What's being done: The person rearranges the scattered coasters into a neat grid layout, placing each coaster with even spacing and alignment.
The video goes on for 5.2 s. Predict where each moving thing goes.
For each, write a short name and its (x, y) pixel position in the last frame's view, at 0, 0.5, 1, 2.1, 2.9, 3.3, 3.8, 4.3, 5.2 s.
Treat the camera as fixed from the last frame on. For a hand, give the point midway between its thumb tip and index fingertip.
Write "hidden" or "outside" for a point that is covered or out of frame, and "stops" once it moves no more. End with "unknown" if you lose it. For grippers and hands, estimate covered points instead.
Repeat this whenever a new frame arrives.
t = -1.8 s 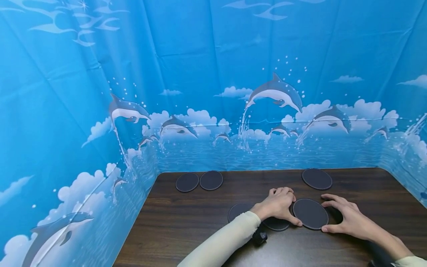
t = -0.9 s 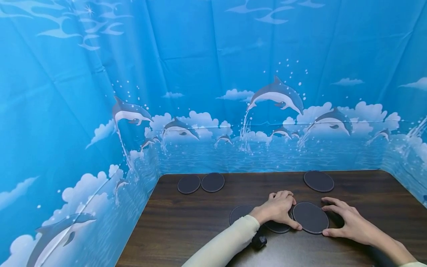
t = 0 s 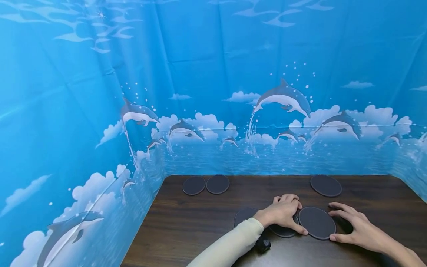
round black coaster: (326, 185) (326, 185) (326, 185) (326, 185) (325, 185) (325, 187) (324, 189) (321, 186) (313, 186)
left hand: (299, 221) (299, 207) (305, 188) (306, 181) (308, 185) (308, 187) (307, 190) (305, 186) (295, 186)
right hand: (322, 225) (330, 215) (338, 203) (333, 189) (332, 189) (331, 190) (329, 193) (328, 187) (320, 189)

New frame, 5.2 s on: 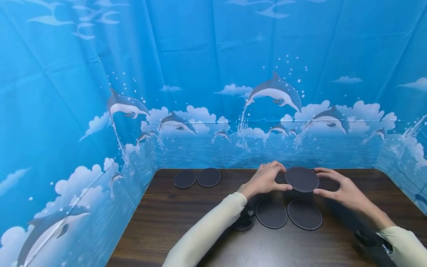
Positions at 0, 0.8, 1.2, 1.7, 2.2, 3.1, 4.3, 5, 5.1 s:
round black coaster: (302, 179) (280, 190) (271, 197) (267, 204) (256, 224) (241, 248) stops
left hand: (284, 179) (262, 192) (253, 197) (249, 205) (237, 225) (221, 250) (220, 252) (209, 232) (206, 229)
right hand: (308, 182) (287, 194) (278, 199) (276, 206) (266, 225) (252, 247) (251, 253) (255, 236) (254, 232)

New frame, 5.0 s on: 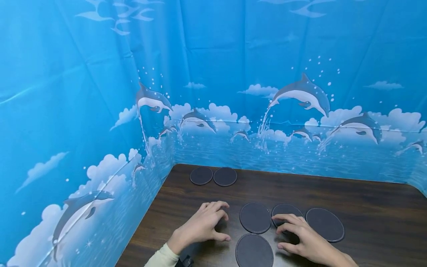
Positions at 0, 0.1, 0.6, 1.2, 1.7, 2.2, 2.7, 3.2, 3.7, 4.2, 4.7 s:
left hand: (223, 231) (221, 227) (216, 213) (218, 188) (218, 180) stops
right hand: (271, 240) (271, 236) (267, 217) (261, 191) (249, 182) (237, 179) (234, 179) stops

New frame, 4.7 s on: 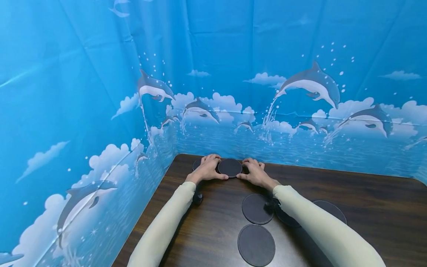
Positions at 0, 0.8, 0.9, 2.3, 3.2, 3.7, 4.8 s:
round black coaster: (230, 168) (239, 168) (240, 169) (269, 184) (289, 210) (293, 222) (298, 248)
left hand: (221, 169) (228, 171) (230, 171) (254, 185) (268, 208) (269, 219) (272, 245)
right hand: (234, 170) (244, 172) (245, 172) (276, 189) (297, 213) (302, 225) (309, 251)

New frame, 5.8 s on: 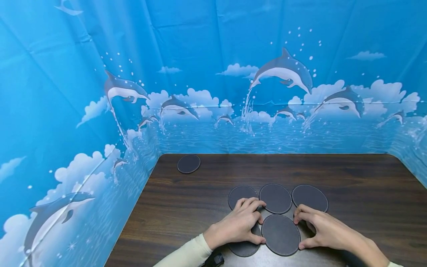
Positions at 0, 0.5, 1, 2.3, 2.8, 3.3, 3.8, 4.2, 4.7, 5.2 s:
left hand: (258, 234) (249, 221) (207, 183) (188, 178) (182, 169) (179, 167) (178, 167) (179, 167) (181, 168) (182, 170)
right hand: (290, 235) (293, 223) (270, 196) (240, 176) (227, 169) (211, 167) (202, 170) (196, 166) stops

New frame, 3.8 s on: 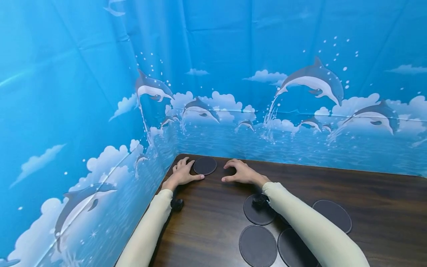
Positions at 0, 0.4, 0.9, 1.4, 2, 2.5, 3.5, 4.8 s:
round black coaster: (205, 165) (206, 166) (209, 167) (211, 168) (211, 167) (219, 164) (251, 162) (303, 188)
left hand: (194, 168) (195, 168) (197, 169) (198, 171) (199, 171) (207, 167) (237, 165) (284, 190)
right hand: (219, 173) (213, 169) (212, 168) (212, 169) (213, 170) (222, 165) (255, 165) (308, 193)

